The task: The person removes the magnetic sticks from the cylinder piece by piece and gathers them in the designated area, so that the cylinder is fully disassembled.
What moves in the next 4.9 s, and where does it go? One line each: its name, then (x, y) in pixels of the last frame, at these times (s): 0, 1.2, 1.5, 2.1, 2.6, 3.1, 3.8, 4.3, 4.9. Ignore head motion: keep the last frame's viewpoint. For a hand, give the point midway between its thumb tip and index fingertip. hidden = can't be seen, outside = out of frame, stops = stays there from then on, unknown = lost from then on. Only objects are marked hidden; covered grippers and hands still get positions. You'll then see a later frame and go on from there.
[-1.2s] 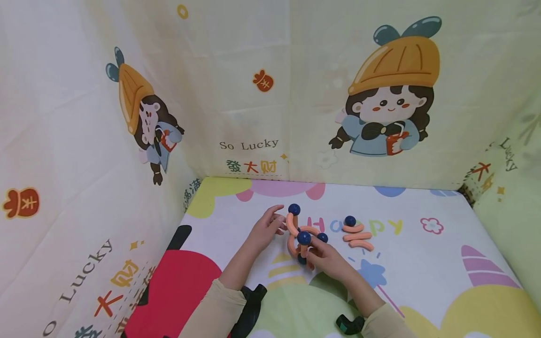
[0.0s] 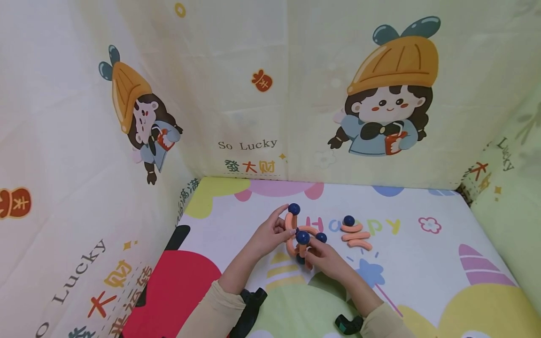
dark blue magnetic ball: (303, 238) (303, 238) (303, 238) (303, 239) (303, 239) (299, 233) (269, 207) (268, 210) (268, 211)
left hand: (292, 219) (289, 221) (287, 218) (312, 243) (311, 242) (304, 233) (271, 209) stops

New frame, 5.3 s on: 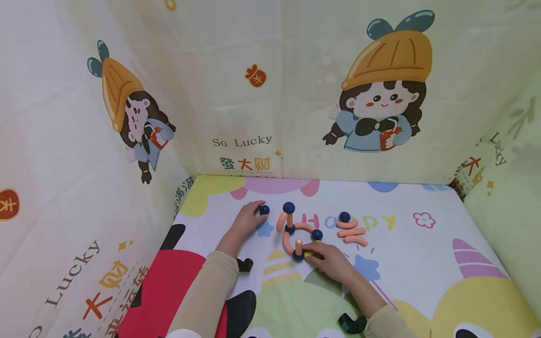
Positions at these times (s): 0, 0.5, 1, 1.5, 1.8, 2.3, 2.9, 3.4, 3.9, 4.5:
pink magnetic stick: (298, 247) (298, 247) (298, 247) (298, 247) (299, 245) (300, 245) (298, 244) (297, 243) (292, 247) (265, 237)
left hand: (266, 210) (264, 211) (268, 208) (296, 240) (302, 248) (303, 252) (302, 253) (300, 252) (292, 256) (266, 244)

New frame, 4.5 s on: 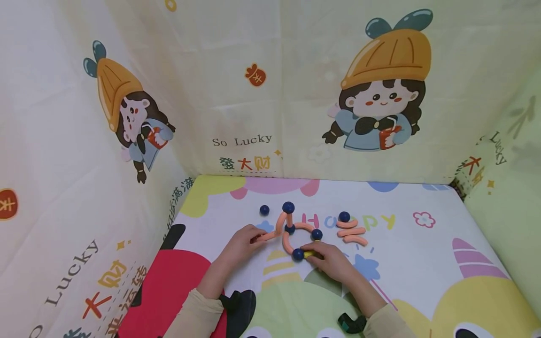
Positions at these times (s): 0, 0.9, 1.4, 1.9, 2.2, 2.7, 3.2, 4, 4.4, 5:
pink magnetic stick: (265, 237) (262, 219) (262, 216) (263, 215) stops
left hand: (267, 243) (256, 224) (258, 220) (257, 218) (257, 218) (256, 216) (264, 206) (286, 212) (286, 211) (277, 212)

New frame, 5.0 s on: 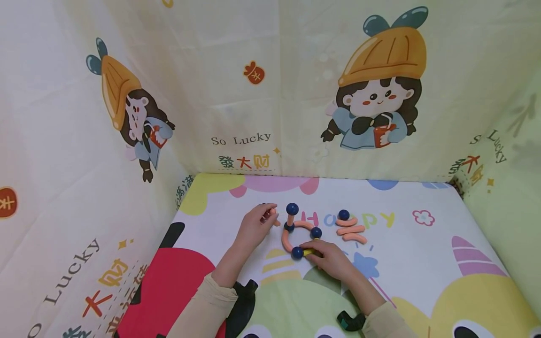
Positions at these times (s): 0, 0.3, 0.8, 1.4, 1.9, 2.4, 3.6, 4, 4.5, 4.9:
curved pink magnetic stick: (273, 217) (268, 222) (261, 226) (260, 224) (261, 223) (261, 223) hidden (259, 221) stops
left hand: (277, 212) (267, 215) (256, 221) (253, 220) (253, 220) (253, 220) (287, 210) (296, 208) (294, 205) (293, 203)
right hand: (303, 254) (303, 254) (302, 254) (303, 254) (302, 254) (302, 254) (303, 254) (303, 253) (316, 235) (315, 236)

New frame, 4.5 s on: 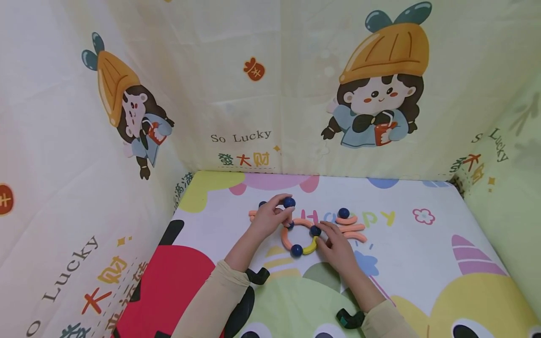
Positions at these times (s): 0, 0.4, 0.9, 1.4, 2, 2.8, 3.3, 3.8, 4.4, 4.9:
dark blue magnetic ball: (289, 203) (288, 201) (281, 198) (261, 193) (253, 203) stops
left hand: (293, 203) (293, 202) (284, 196) (262, 193) (254, 202) (255, 204) (254, 203) (261, 204) (284, 217) (291, 215)

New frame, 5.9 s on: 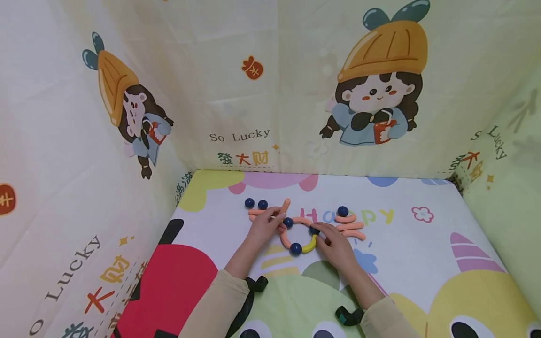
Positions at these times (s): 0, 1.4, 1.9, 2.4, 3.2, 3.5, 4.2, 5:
pink magnetic stick: (284, 208) (261, 225) stops
left hand: (286, 213) (257, 228) (256, 227) (270, 231) (304, 252) (304, 252) (302, 251) (300, 246)

